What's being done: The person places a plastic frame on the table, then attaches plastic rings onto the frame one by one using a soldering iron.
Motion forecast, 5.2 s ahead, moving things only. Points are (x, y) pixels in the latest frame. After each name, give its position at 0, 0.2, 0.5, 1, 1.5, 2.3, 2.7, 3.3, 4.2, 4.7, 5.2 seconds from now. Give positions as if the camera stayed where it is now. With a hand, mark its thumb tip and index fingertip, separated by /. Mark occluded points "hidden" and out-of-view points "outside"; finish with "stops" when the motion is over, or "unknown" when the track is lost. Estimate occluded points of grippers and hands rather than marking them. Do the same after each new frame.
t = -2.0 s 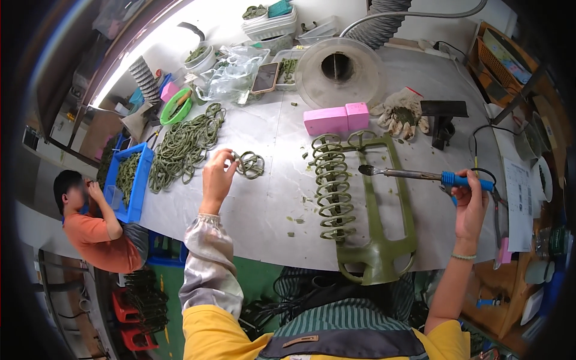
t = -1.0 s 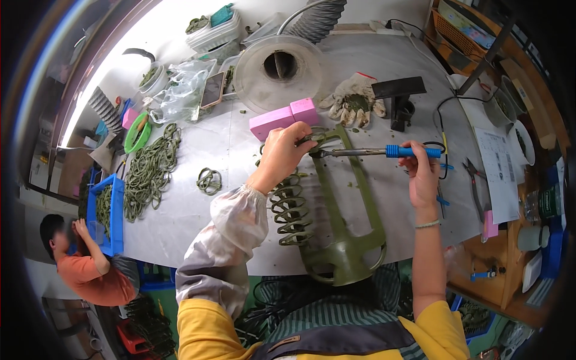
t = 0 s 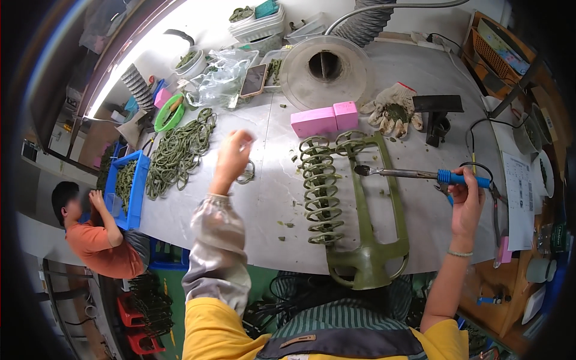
blue-handled soldering iron: (424, 175) (423, 177) (426, 179) (425, 178) (412, 170) (426, 177) (428, 186) (431, 189) (431, 188) (418, 182) (413, 180)
green plastic ring: (240, 167) (239, 167) (249, 146) (342, 150) (356, 153) (352, 153) (355, 156) (355, 156) (355, 156) hidden hidden
green plastic ring: (246, 172) (246, 172) (246, 172) (246, 172) (246, 172) (246, 172) (245, 171) (248, 165) (293, 152) (355, 163) (357, 163)
left hand: (253, 147)/(253, 139) (231, 173)/(231, 165) (247, 154)/(249, 144) (337, 159)/(339, 146) (353, 156)/(352, 144) (350, 157)/(349, 145) (241, 168)/(243, 158) (240, 167)/(243, 158) (290, 155)/(289, 146) (356, 166)/(355, 155) (354, 165)/(354, 156)
right hand: (469, 172)/(462, 171) (468, 173)/(461, 172) (470, 177)/(462, 175) (467, 175)/(461, 175) (451, 167)/(442, 167) (467, 172)/(460, 172) (474, 181)/(465, 181) (474, 184)/(466, 184) (473, 185)/(465, 185) (456, 179)/(449, 179) (451, 176)/(442, 178)

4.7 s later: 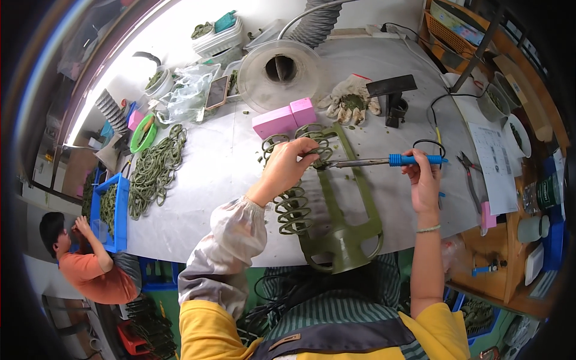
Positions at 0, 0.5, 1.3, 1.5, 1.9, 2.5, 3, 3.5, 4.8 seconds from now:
blue-handled soldering iron: (380, 162) (374, 161) (397, 171) (407, 176) (407, 176) (405, 170) (401, 171) (394, 174) (395, 174)
pile of green plastic rings: (156, 169) (156, 169) (156, 169) (156, 169) (160, 164) (177, 159) (183, 160) stops
green plastic ring: hidden hidden hidden hidden hidden hidden (222, 168) (304, 171) (316, 164)
left hand: (316, 157)/(314, 147) (315, 156)/(314, 148) (184, 168)/(172, 160) (136, 202)/(126, 207) (142, 189)/(142, 185) (208, 183)/(202, 174) (221, 171)/(220, 169) (295, 178)/(295, 163) (319, 168)/(316, 156)
right hand: (418, 152)/(411, 154) (413, 151)/(403, 154) (446, 158)/(438, 158) (455, 159)/(449, 162) (457, 160)/(450, 160) (456, 155)/(447, 159) (450, 158)/(443, 159) (437, 161)/(430, 162) (439, 161)/(432, 163)

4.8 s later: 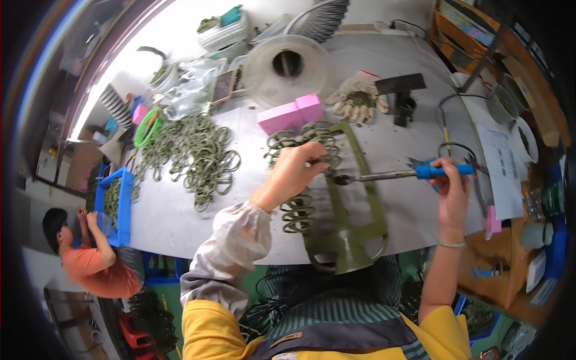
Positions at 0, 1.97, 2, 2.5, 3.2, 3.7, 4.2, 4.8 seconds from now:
blue-handled soldering iron: (404, 175) (392, 178) (392, 178) (405, 180) (409, 189) (410, 188) (397, 183) (407, 185)
green plastic ring: (222, 184) (222, 184) (222, 184) (222, 184) (229, 187) (323, 190) (336, 182) (332, 180)
left hand: (328, 166)/(325, 154) (332, 173)/(329, 164) (332, 173)/(329, 164) (330, 174)/(326, 164) (233, 185)/(226, 183) (322, 189)/(322, 175) (337, 184)/(331, 172) (335, 185)/(330, 173)
right hand: (449, 164)/(441, 166) (433, 168)/(425, 168) (432, 168)/(425, 168) (448, 169)/(440, 170) (457, 175)/(450, 178) (453, 175)/(447, 176) (436, 172)/(428, 173) (451, 172)/(443, 174)

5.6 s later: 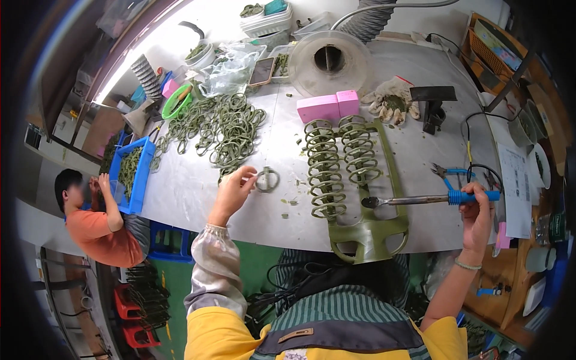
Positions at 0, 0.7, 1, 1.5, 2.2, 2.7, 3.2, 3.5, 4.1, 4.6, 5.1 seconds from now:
blue-handled soldering iron: (433, 199) (438, 200) (436, 198) (427, 192) (436, 197) (434, 203) (439, 205) (434, 203) (426, 198) (442, 207) (441, 210)
green plastic ring: (266, 179) (265, 169) (316, 173) (363, 181) (360, 182) (365, 184) (365, 184) hidden hidden hidden hidden
green plastic ring: hidden hidden hidden hidden hidden (219, 148) (270, 160) (358, 193) (364, 192) stops
green plastic ring: hidden hidden hidden hidden hidden hidden (281, 150) (277, 158) (277, 158) (277, 158) (267, 148)
left hand: (251, 180)/(251, 175) (260, 176)/(259, 168) (318, 180)/(323, 165) (364, 185)/(364, 176) (364, 186)/(364, 176) (231, 142)/(220, 145) (272, 157)/(273, 146) (358, 197)/(360, 185) (366, 197)/(365, 187) (359, 187)/(360, 176) (267, 155)/(265, 152)
right hand: (479, 187)/(472, 190) (485, 190)/(477, 192) (481, 188)/(473, 189) (465, 185)/(457, 186) (480, 187)/(473, 188) (481, 190)/(474, 193) (485, 193)/(478, 194) (477, 192)/(470, 192) (464, 188)/(456, 189) (486, 194)/(479, 195) (486, 195)/(479, 197)

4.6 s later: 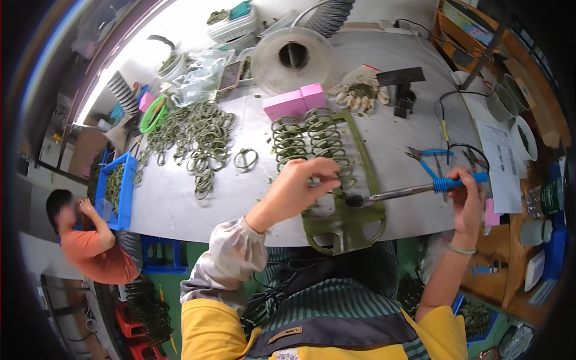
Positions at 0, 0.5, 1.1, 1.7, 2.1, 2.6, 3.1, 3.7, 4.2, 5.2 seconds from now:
blue-handled soldering iron: (419, 189) (418, 192) (409, 188) (414, 186) (417, 186) (443, 181) (433, 167) (424, 159) (405, 137) (374, 121)
large green plastic frame: (338, 183) (338, 183) (338, 183) (338, 183) (338, 183) (335, 181) (309, 181) stops
green plastic ring: (246, 159) (236, 151) (336, 196) (338, 195) (338, 195) (339, 195) (316, 198) (316, 198) (316, 198) hidden
green plastic ring: hidden hidden hidden hidden hidden hidden hidden (228, 184) (274, 122) (323, 113)
left hand: (327, 179)/(327, 167) (237, 158)/(236, 155) (335, 200)/(335, 188) (337, 199)/(337, 189) (336, 199)/(337, 189) (321, 263)/(314, 248) (267, 239)/(262, 230) (229, 191)/(226, 186) (269, 134)/(269, 118) (324, 114)/(322, 104)
right hand: (465, 171)/(457, 172) (464, 172)/(457, 175) (452, 170)/(443, 172) unknown

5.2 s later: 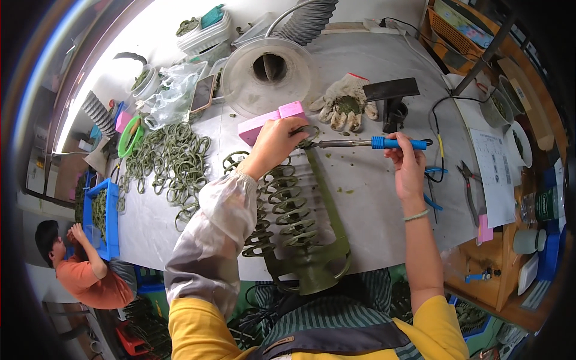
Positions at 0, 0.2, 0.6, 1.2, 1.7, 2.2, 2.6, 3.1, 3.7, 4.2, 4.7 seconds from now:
blue-handled soldering iron: (364, 143) (372, 145) (384, 151) (384, 156) (389, 158) (382, 155) (371, 150) (372, 150) (384, 159) (388, 163) (379, 158)
green plastic ring: hidden hidden hidden (212, 191) (207, 181) (293, 146) (308, 141) (308, 141) (307, 145) (307, 145) hidden
green plastic ring: hidden hidden hidden (198, 208) (200, 209) (200, 209) (200, 209) (200, 209) (200, 209) (205, 182) (307, 149)
left hand: (307, 136)/(305, 124) (307, 136)/(305, 125) (226, 135)/(222, 127) (194, 205)/(198, 199) (209, 176)/(201, 173) (292, 146)/(287, 137) (309, 142)/(302, 132) (311, 144)/(305, 135) (194, 181)/(196, 176) (202, 185)/(203, 175) (306, 153)/(301, 140)
right hand: (402, 136)/(392, 138) (412, 137)/(403, 139) (428, 143)/(419, 146) (432, 146)/(422, 148) (437, 149)/(427, 152) (426, 145)/(419, 146) (412, 142)/(403, 145) (411, 141)/(401, 144) (431, 149)/(422, 152) (433, 153)/(425, 154) (420, 149)/(412, 150)

